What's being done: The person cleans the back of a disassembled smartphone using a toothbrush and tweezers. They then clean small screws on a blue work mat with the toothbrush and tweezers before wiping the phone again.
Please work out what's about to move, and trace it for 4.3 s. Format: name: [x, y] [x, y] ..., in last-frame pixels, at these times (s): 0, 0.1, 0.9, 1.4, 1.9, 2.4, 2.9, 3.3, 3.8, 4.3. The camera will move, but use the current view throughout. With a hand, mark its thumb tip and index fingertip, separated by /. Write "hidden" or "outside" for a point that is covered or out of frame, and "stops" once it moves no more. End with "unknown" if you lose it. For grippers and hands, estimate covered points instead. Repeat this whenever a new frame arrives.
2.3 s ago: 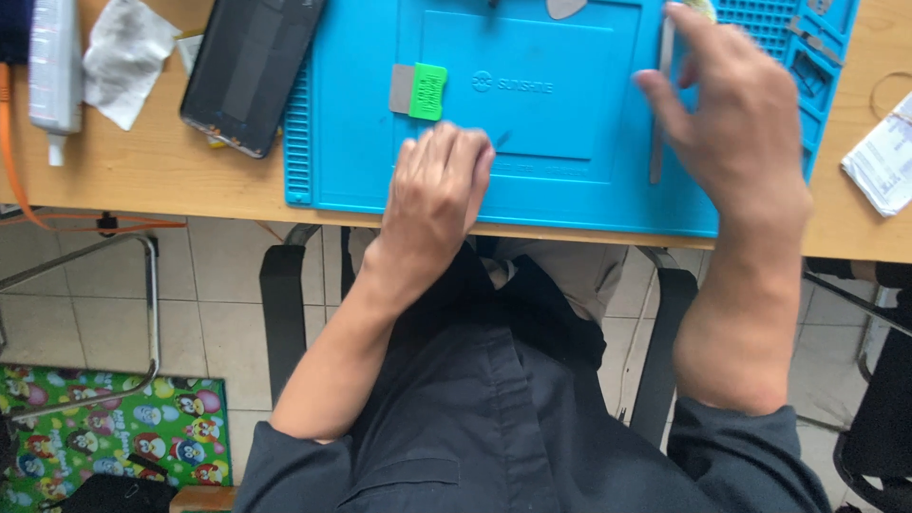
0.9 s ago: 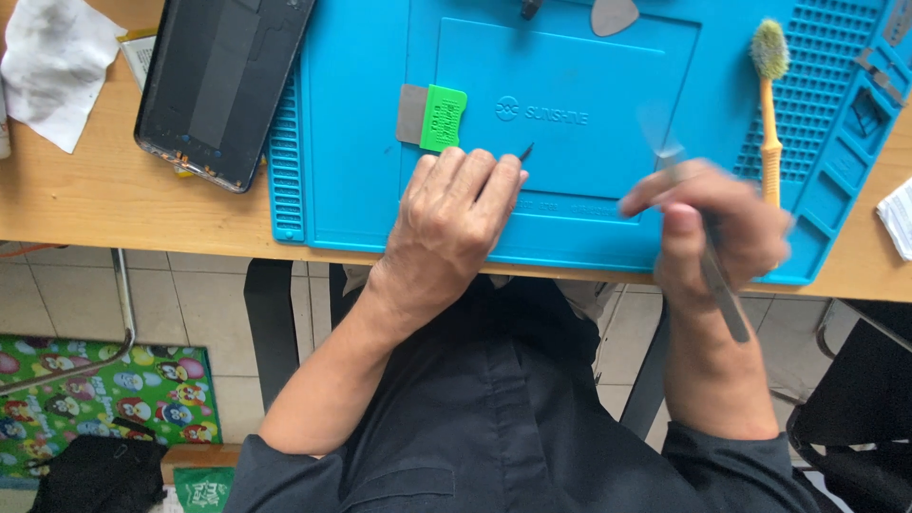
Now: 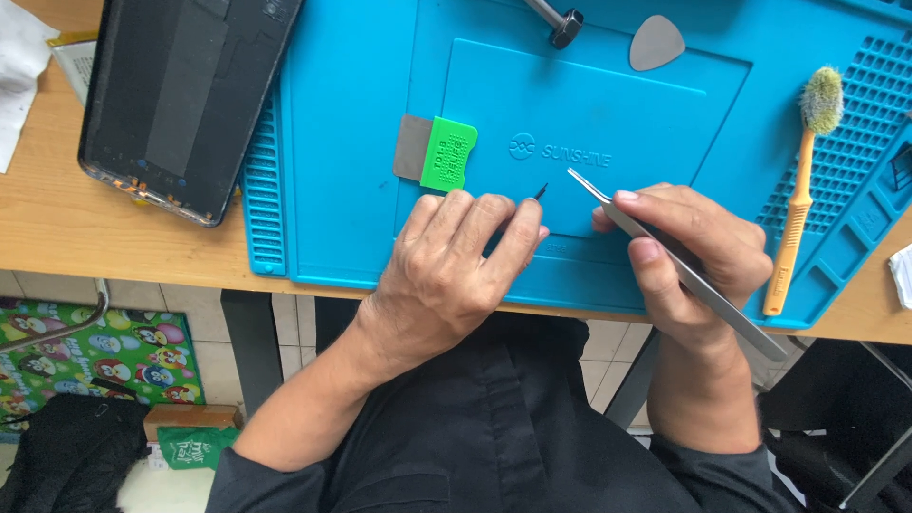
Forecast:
metal tweezers: [681, 268] [682, 268] [673, 285] [672, 279] [668, 281] [670, 276] [672, 272] [672, 275] [853, 240] [689, 239]
yellow toothbrush: [801, 197] [801, 197] [801, 197] [801, 197] [801, 197] [801, 197] [801, 197] [801, 197] [805, 190] [701, 231]
left hand: [549, 223]/[533, 206] [539, 216]/[532, 211] [543, 229]/[536, 207] [541, 225]/[540, 207] [542, 223]/[537, 206] [543, 226]/[537, 206] [544, 224]/[538, 205] [543, 224]/[539, 205] [527, 225]/[539, 218] [522, 235]/[536, 225]
right hand: [634, 236]/[620, 198] [618, 236]/[623, 200] [584, 236]/[588, 228] [585, 225]/[590, 221] [580, 230]/[587, 225] [581, 226]/[589, 222] [582, 221]/[590, 217] [578, 226]/[585, 225] [801, 197]/[836, 170] [697, 204]/[655, 208]

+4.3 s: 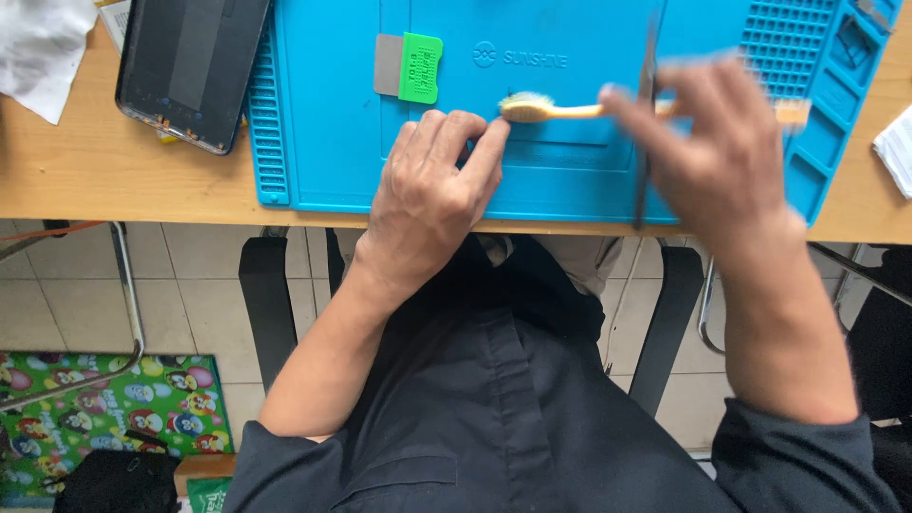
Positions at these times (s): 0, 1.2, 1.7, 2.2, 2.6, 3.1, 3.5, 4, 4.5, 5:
metal tweezers: [647, 121] [697, 119] [825, 120] [680, 121] [685, 203] [639, 205] [645, 191] [709, 225] [638, 293] [638, 198]
yellow toothbrush: [656, 110] [702, 59] [708, 122] stops
small thin black strip: [510, 112] [510, 112] [510, 112] [510, 112] [510, 112] [564, 179] [553, 148] [539, 109] stops
left hand: [491, 134]/[500, 119] [492, 136]/[495, 121] [491, 128]/[495, 111] [485, 137]/[499, 110] [508, 154]/[507, 116] [553, 195]/[573, 183] [561, 168]/[538, 178] [552, 167]/[546, 135] [542, 257]/[538, 265] [499, 171]/[509, 129]
right hand: [648, 89]/[608, 94] [669, 35]/[677, 51] [814, 75]/outside [623, 84]/[615, 55] [653, 152]/[610, 161] [577, 182]/[585, 181] [575, 182]/[575, 150] [773, 212]/[633, 167] [569, 302]/[576, 260] [557, 169]/[576, 124]

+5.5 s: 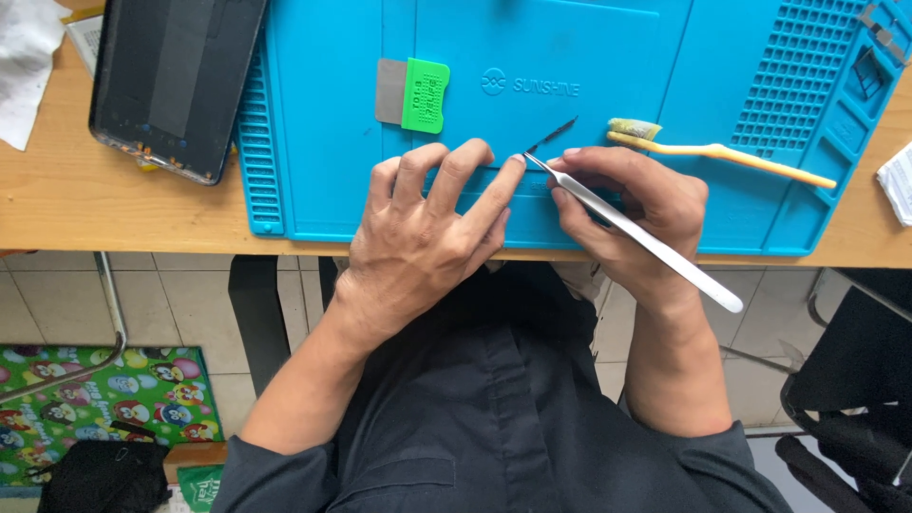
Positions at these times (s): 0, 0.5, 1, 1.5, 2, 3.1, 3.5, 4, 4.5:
metal tweezers: [636, 232] [643, 226] [647, 223] [651, 218] [656, 216] [751, 202] [695, 243] [754, 198] [725, 191]
yellow toothbrush: [720, 151] [720, 151] [720, 151] [720, 151] [720, 151] [724, 157] [655, 190] [722, 134] [725, 99]
left hand: [505, 196]/[516, 158] [498, 191]/[517, 162] [495, 195]/[524, 159] [496, 195]/[523, 160] [494, 195]/[525, 159] [501, 194]/[518, 164] [499, 191]/[516, 165] [502, 192]/[515, 162] [513, 186]/[541, 132]
right hand: [553, 182]/[568, 159] [554, 179]/[578, 150] [554, 181]/[575, 145] [557, 172]/[589, 134] [560, 169]/[592, 137] [731, 155]/[733, 142] [662, 206]/[663, 179] [729, 131]/[734, 118] [695, 155]/[719, 93]

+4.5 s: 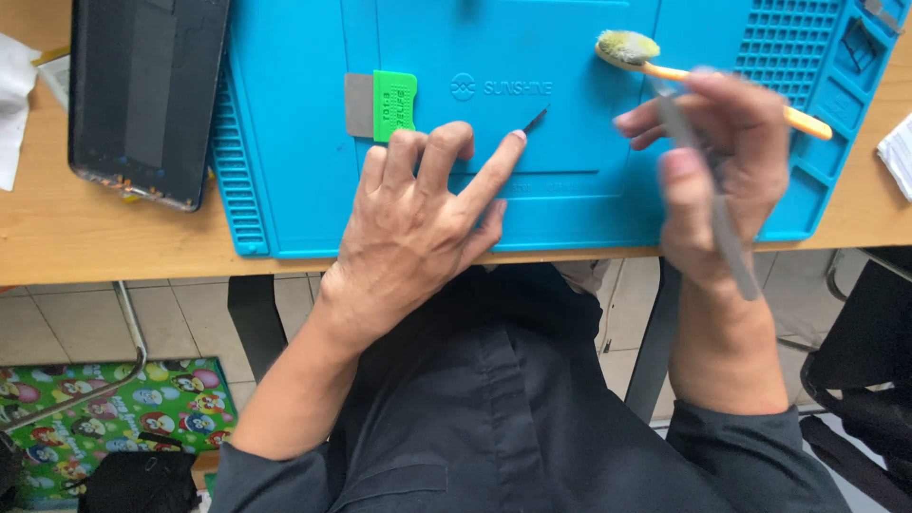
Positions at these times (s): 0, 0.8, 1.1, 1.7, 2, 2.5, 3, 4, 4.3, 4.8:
metal tweezers: [705, 185] [627, 199] [632, 201] [626, 206] [622, 204] [619, 204] [621, 204] [762, 327] [874, 347] [636, 199]
right hand: [671, 150]/[693, 84] [585, 154]/[572, 158] [586, 153]/[571, 158] [576, 173]/[572, 159] [581, 163]/[568, 163] [579, 167]/[568, 161] [580, 164]/[565, 163] [764, 289]/[731, 265] outside/[883, 314] [589, 184]/[591, 155]

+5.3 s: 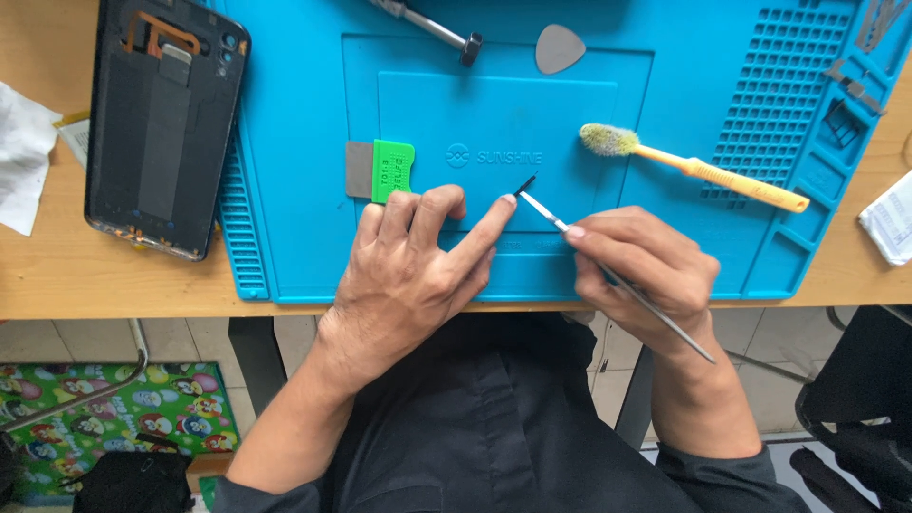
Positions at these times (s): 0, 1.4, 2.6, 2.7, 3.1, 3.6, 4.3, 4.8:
metal tweezers: [617, 278] [631, 266] [869, 336] outside [724, 289] [633, 274] [625, 287] [626, 289]
left hand: [488, 242]/[508, 196] [488, 248]/[508, 197] [492, 237]/[485, 228] [489, 233]/[482, 228] [499, 251]/[516, 221] stops
right hand: [576, 241]/[568, 237] [580, 235]/[573, 224] [861, 312]/[804, 234] outside/[855, 241] [768, 306]/[725, 176] [586, 245]/[577, 197] [564, 245]/[549, 238] [566, 246]/[549, 242]

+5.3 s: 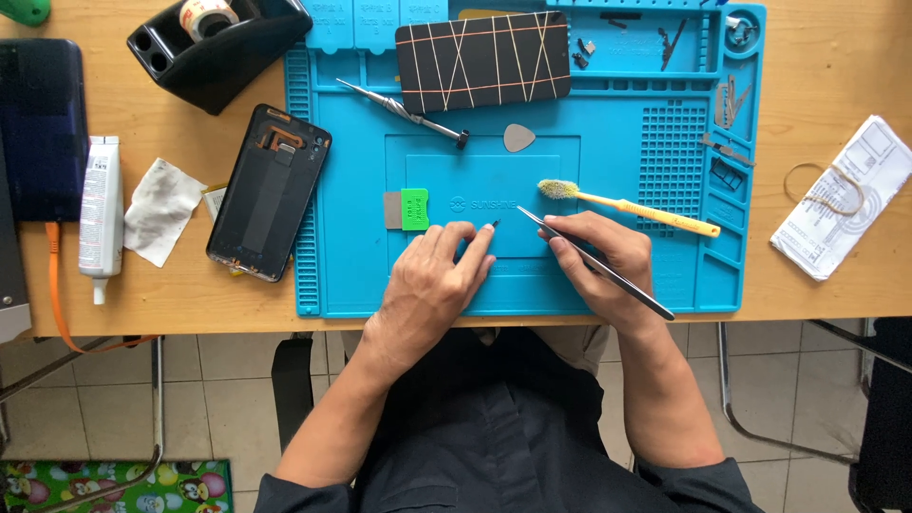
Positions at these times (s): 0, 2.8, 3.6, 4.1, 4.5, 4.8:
metal tweezers: [596, 264] hidden [655, 248] [594, 275] [581, 275] [618, 261]
small thin black strip: [494, 224] [494, 224] [494, 224] [532, 254] [521, 261] [488, 228]
left hand: [490, 252]/[490, 231] [103, 399]/outside [490, 229]/[478, 212] [530, 262]/[529, 264] [512, 263]/[527, 256] [485, 224]/[489, 223]
right hand: [552, 235]/[539, 220] outside [609, 229]/[622, 184] [538, 263]/[531, 246] [522, 267]/[516, 258] [595, 249]/[565, 212]

